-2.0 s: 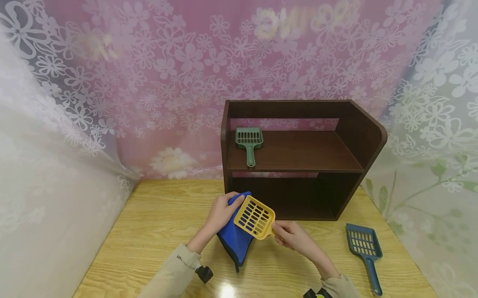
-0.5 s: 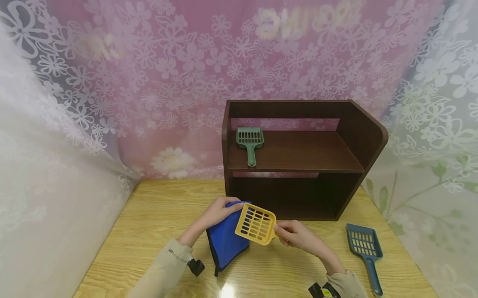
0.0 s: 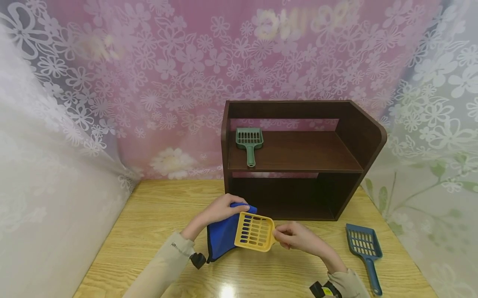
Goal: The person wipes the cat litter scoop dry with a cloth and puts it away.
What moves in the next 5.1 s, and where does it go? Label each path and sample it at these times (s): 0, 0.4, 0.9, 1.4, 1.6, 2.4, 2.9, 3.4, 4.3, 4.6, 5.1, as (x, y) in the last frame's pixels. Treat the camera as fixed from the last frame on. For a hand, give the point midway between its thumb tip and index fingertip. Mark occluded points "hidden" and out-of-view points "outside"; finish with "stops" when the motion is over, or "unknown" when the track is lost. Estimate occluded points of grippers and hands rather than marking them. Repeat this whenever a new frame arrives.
yellow litter scoop: (259, 233) (253, 240) (254, 239) (260, 234) (264, 232) (270, 210) (266, 209) (272, 200) (268, 213) (270, 218) (267, 229)
blue cloth with black trim: (224, 233) (227, 233) (227, 232) (226, 234) (227, 235) (244, 228) (250, 224) (260, 236) (248, 231) (244, 233) (238, 236)
left hand: (255, 209) (267, 215) (267, 215) (257, 212) (254, 210) (250, 197) (252, 197) (261, 207) (253, 199) (254, 200) (258, 204)
right hand: (281, 240) (274, 243) (276, 242) (282, 238) (286, 237) (282, 222) (275, 225) (278, 215) (278, 227) (281, 231) (283, 240)

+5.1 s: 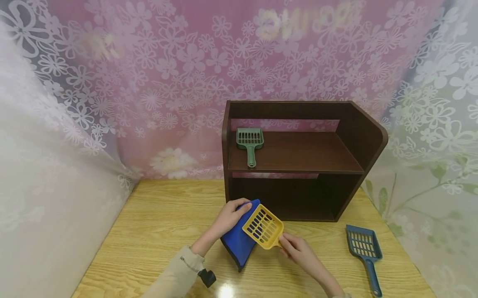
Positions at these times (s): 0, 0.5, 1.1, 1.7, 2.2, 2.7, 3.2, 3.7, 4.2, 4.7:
yellow litter scoop: (267, 229) (280, 224) (290, 205) (298, 165) (297, 137) (291, 134) (285, 139) stops
blue cloth with black trim: (238, 236) (240, 233) (239, 236) (232, 237) stops
left hand: (258, 204) (261, 208) (259, 212) (250, 213) (249, 213) stops
right hand: (283, 241) (294, 235) (306, 219) (311, 180) (309, 150) (300, 146) (298, 144) (299, 146) (311, 142) (332, 161)

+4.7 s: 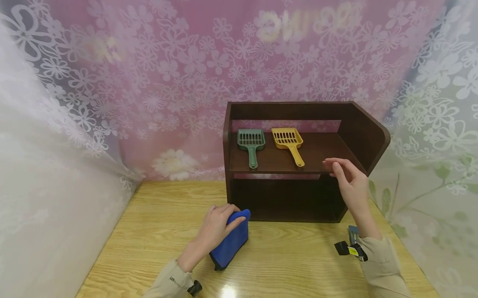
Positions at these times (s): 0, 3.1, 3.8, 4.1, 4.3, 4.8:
dark blue litter scoop: (354, 236) (357, 247) (326, 233) (309, 231) (303, 226) (289, 223)
right hand: (334, 162) (366, 259) (332, 245) (323, 242) (320, 238) (307, 231)

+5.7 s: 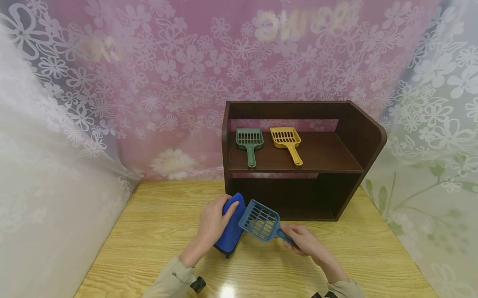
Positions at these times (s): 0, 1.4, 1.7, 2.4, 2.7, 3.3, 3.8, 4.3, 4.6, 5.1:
dark blue litter scoop: (265, 223) (262, 222) (264, 223) (271, 220) (272, 215) (273, 215) (275, 211) (268, 213) (266, 214) (262, 226)
blue cloth with black trim: (233, 225) (235, 207) (233, 211) (247, 205) (246, 207) (231, 217) (235, 235) (238, 240) (240, 244) (232, 235)
left hand: (243, 203) (259, 206) (257, 202) (273, 218) (270, 224) (253, 214) (246, 207) (248, 208) (248, 208) (247, 202)
right hand: (284, 231) (276, 226) (278, 228) (279, 222) (283, 221) (290, 222) (293, 221) (286, 223) (284, 223) (280, 233)

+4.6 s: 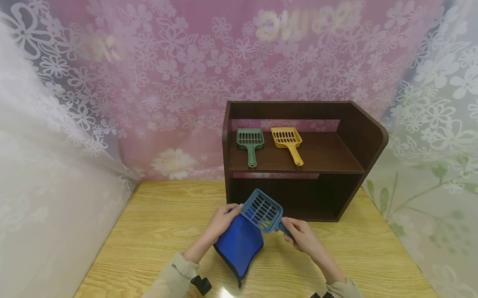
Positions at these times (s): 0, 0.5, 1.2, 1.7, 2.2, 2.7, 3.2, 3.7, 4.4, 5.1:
dark blue litter scoop: (267, 214) (262, 226) (263, 225) (267, 224) (259, 237) (250, 247) (262, 239) (277, 219) (276, 210) (280, 200)
blue cloth with black trim: (240, 244) (232, 235) (235, 239) (232, 245) (225, 236) (232, 237) (228, 234) (239, 226) (253, 219) (264, 237)
left hand: (249, 208) (247, 202) (249, 206) (248, 214) (252, 208) (267, 221) (256, 212) (251, 199) (255, 192) (267, 207)
right hand: (284, 224) (280, 233) (283, 232) (287, 233) (284, 241) (276, 246) (288, 240) (295, 228) (290, 225) (288, 214)

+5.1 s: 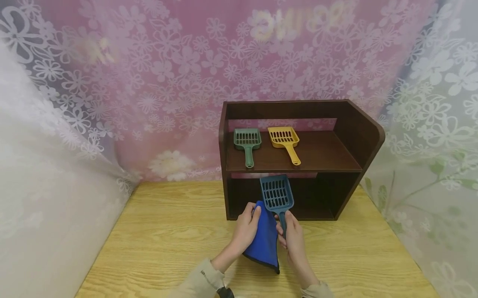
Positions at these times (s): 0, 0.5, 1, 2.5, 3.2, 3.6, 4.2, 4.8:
dark blue litter scoop: (278, 199) (270, 207) (271, 218) (310, 206) (339, 183) (340, 151) (326, 140) hidden
blue cloth with black trim: (263, 238) (256, 237) (244, 223) (225, 239) (218, 244) (214, 247) (211, 248) hidden
left hand: (265, 207) (257, 204) (247, 195) (233, 210) (212, 218) (205, 223) (198, 227) unknown
right hand: (286, 214) (282, 223) (287, 230) (326, 222) (354, 200) (354, 169) (338, 150) unknown

